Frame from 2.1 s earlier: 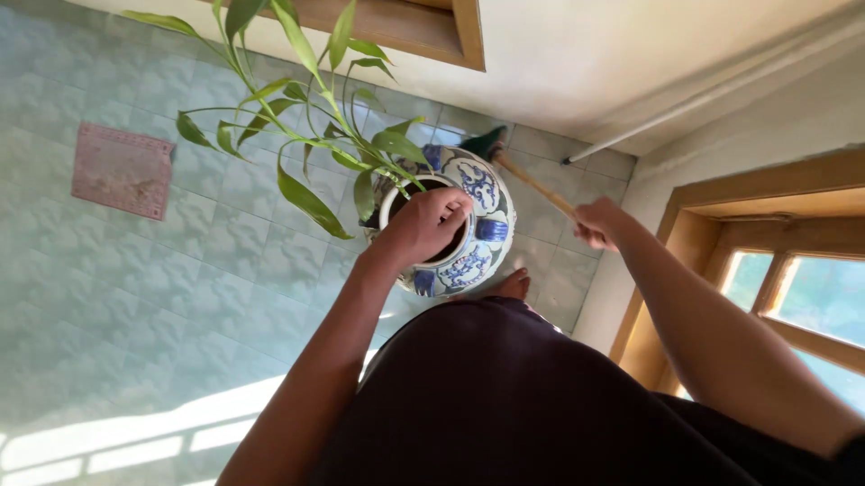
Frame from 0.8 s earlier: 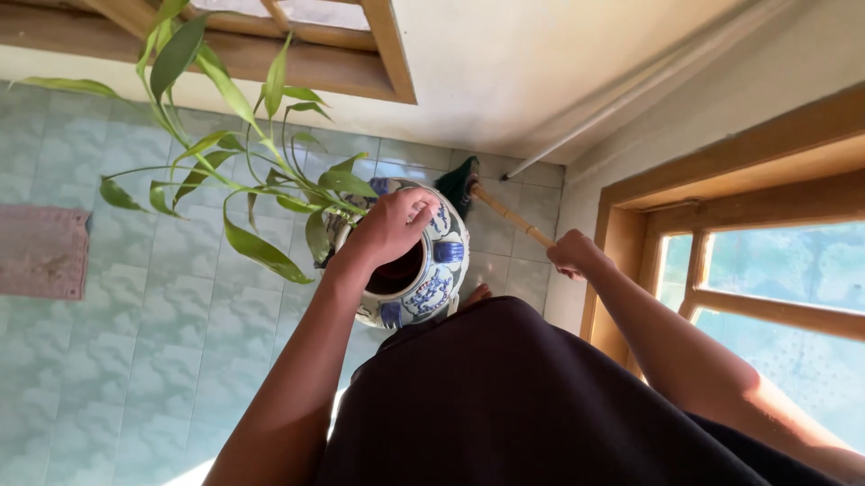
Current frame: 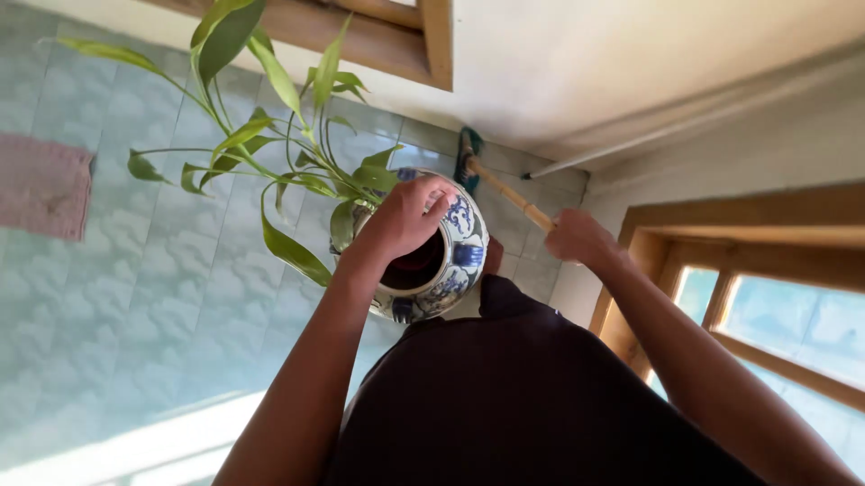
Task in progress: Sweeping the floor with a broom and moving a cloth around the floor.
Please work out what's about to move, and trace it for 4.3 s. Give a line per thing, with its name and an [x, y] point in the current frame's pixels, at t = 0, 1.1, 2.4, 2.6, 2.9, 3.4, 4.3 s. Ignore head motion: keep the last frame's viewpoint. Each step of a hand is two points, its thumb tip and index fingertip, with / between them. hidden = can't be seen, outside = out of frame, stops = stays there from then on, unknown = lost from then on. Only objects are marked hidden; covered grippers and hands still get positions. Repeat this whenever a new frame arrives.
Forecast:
green broom with bamboo handle: [506, 190] [530, 139] [431, 114] [403, 112] [470, 121] [490, 138] [552, 201]
left hand: [452, 197]/[453, 192] [467, 130]/[467, 129] [452, 135]/[449, 137] [454, 138]/[451, 139] [459, 142]/[455, 141] [460, 140]/[459, 140] [519, 167]/[516, 166]
right hand: [555, 236]/[559, 239] [599, 164]/[599, 169] [501, 131]/[493, 135] [467, 121]/[460, 120] [540, 151]/[543, 159] [547, 156]/[542, 162] [605, 253]/[595, 255]

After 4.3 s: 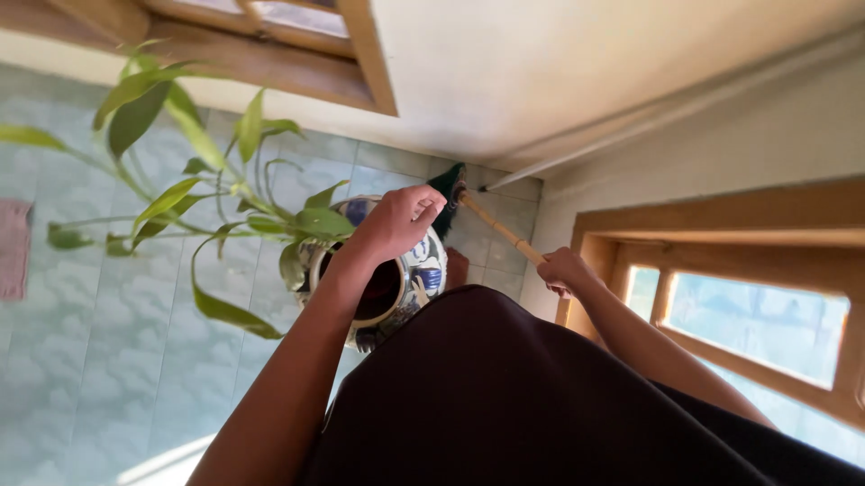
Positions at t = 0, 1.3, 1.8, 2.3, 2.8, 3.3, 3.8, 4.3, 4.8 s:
green broom with bamboo handle: [492, 223] [609, 180] [594, 194] [537, 216] [478, 187] [437, 170] [504, 194] [436, 175] [513, 186]
long white pole: [635, 127] [694, 83] [676, 108] [568, 100] [347, 84] [304, 48] [303, 22] [333, 69] [365, 72]
left hand: [441, 205]/[441, 202] [672, 119]/[678, 69] [659, 127]/[661, 108] [558, 120]/[557, 120] [365, 99]/[367, 96] [325, 57]/[321, 58] [322, 33]/[319, 38] [341, 98]/[340, 86] [362, 104]/[358, 80]
right hand: [545, 269]/[537, 270] [659, 176]/[711, 131] [641, 196]/[674, 163] [561, 245]/[561, 259] [527, 223]/[534, 234] [481, 202]/[486, 210] [556, 239]/[558, 245] [479, 201]/[486, 214] [541, 223]/[548, 236]

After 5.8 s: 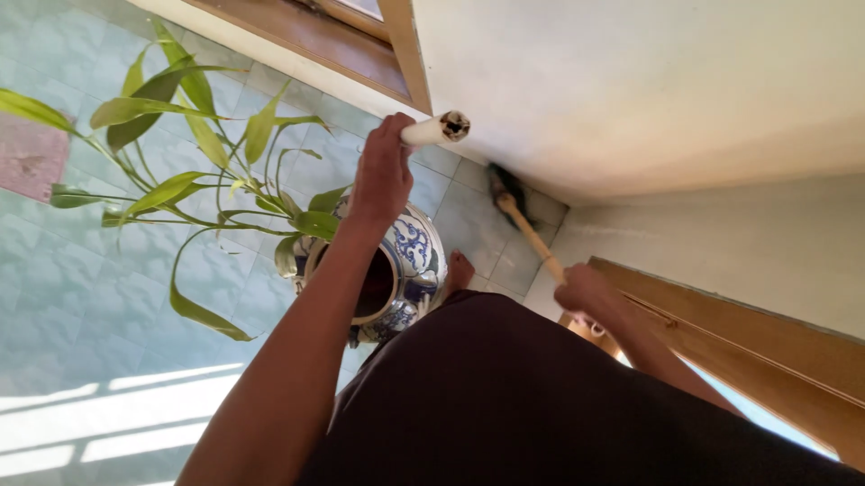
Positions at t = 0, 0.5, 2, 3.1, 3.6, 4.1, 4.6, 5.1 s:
green broom with bamboo handle: [527, 231] [452, 206] [558, 286] [576, 334] [547, 352] [550, 327] [507, 292] [493, 241]
long white pole: [409, 134] [418, 148] [529, 211] [577, 227] [583, 214] [570, 211] [492, 172] [460, 147]
left hand: [408, 144]/[414, 129] [416, 163]/[423, 142] [518, 215]/[531, 211] [557, 237]/[566, 223] [572, 222]/[576, 211] [563, 220]/[562, 206] [481, 185]/[489, 165] [449, 160]/[459, 140]
right hand: [563, 291]/[573, 293] [482, 238]/[487, 250] [560, 367]/[574, 345] [559, 391]/[550, 400] [543, 420]/[536, 431] [544, 409]/[552, 415] [511, 374]/[520, 358] [517, 280]/[513, 288]

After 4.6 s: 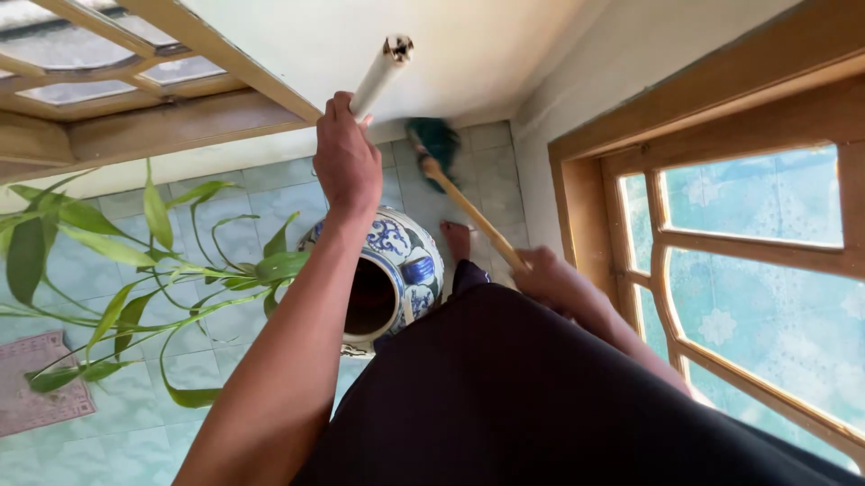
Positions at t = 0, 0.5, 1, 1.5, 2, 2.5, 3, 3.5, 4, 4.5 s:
green broom with bamboo handle: [466, 208] [439, 180] [464, 163] [351, 165] [418, 146] [374, 159] [474, 165] [431, 203] [522, 280] [508, 259]
long white pole: [359, 105] [313, 101] [258, 114] [228, 123] [242, 137] [277, 140] [305, 148] [322, 187] [381, 203] [449, 175]
left hand: [360, 124]/[352, 101] [315, 119]/[306, 95] [262, 125]/[250, 106] [228, 129]/[216, 113] [244, 143]/[231, 127] [274, 150]/[266, 130] [304, 160]/[298, 136] [320, 191]/[318, 178] [380, 211]/[377, 198] [449, 184]/[450, 177]
right hand: [515, 273]/[518, 257] [482, 199]/[485, 208] [518, 188]/[517, 192] [392, 167]/[399, 175] [481, 153]/[489, 166] [418, 163]/[426, 171] [521, 202]/[531, 214] [493, 230]/[493, 234] [557, 333]/[561, 330] [544, 309]/[543, 309]

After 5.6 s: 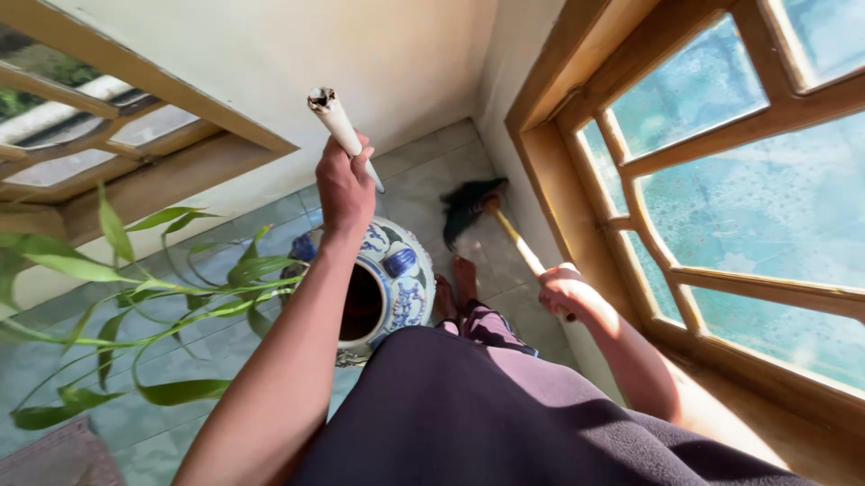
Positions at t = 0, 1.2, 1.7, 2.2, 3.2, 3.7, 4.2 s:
green broom with bamboo handle: [511, 234] [481, 109] [472, 85] [473, 86] [490, 159] [488, 201] [531, 334]
long white pole: [351, 142] [456, 42] outside outside outside [445, 91] [445, 91]
left hand: [361, 148]/[360, 140] [460, 34]/[459, 14] outside outside [444, 68]/[426, 44] [461, 203]/[463, 196] [482, 270]/[485, 264]
right hand: [538, 275]/[541, 289] [493, 75]/[508, 79] [494, 28]/[494, 42] [486, 49]/[485, 40] [520, 195]/[517, 203] [507, 262]/[500, 268] [538, 392]/[538, 407]

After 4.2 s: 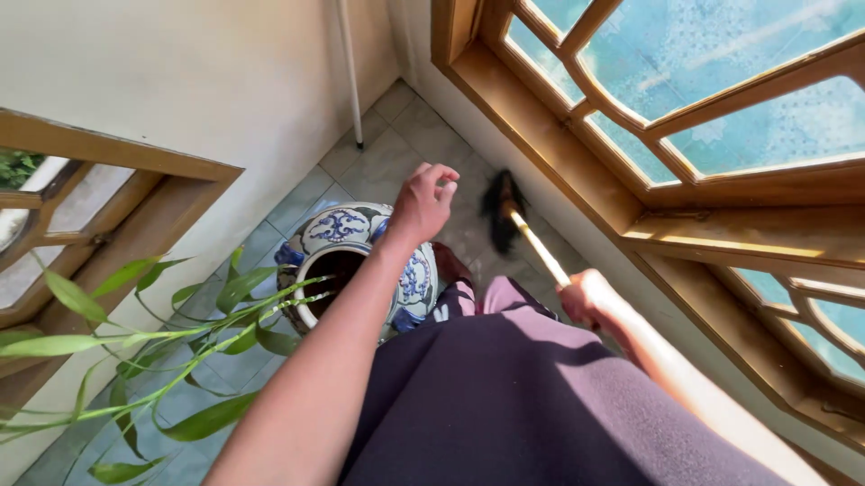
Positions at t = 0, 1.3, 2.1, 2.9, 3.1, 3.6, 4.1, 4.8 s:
green broom with bamboo handle: [530, 238] [599, 422] [564, 314] [505, 289] [528, 262] [672, 447] [580, 431] outside
left hand: [451, 183]/[453, 177] [563, 407]/[569, 398] [515, 291]/[520, 272] [557, 289]/[566, 265] [560, 294]/[568, 271] [571, 351]/[572, 327] [637, 407]/[635, 379] outside/[620, 474]
right hand: [559, 289]/[564, 302] outside [577, 363]/[576, 381] [514, 328]/[508, 333] [534, 301]/[535, 319] [629, 463]/[622, 466] outside outside

